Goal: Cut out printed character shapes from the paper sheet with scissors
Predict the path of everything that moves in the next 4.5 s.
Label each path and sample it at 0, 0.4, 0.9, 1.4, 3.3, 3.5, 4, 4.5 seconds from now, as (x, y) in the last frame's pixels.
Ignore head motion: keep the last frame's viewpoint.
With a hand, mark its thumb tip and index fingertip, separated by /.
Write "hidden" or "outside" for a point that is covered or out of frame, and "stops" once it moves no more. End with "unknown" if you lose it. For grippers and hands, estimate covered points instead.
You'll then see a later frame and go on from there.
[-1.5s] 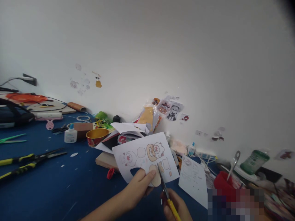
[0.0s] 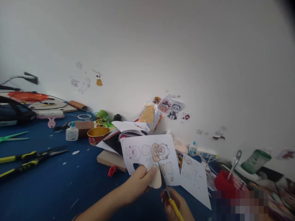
white paper sheet with printed cartoon characters: (150, 158) (152, 159) (152, 159) (155, 161) (161, 159) stops
right hand: (167, 204)/(161, 200) (168, 207)/(163, 203) (167, 206)/(161, 197) (168, 211)/(160, 197) (168, 206)/(161, 192) (168, 206)/(160, 194) (169, 207)/(161, 187) (169, 209)/(160, 188)

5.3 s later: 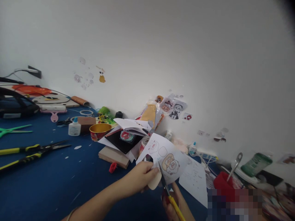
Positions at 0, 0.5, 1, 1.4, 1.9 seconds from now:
right hand: (169, 204)/(166, 175) (167, 203)/(164, 173) (166, 197)/(162, 185) (165, 197)/(161, 186) (168, 202)/(167, 172)

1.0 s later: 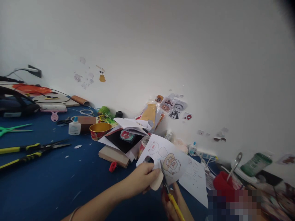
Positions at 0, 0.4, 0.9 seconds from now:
right hand: (166, 196)/(161, 184) (165, 196)/(161, 185) (168, 201)/(167, 171)

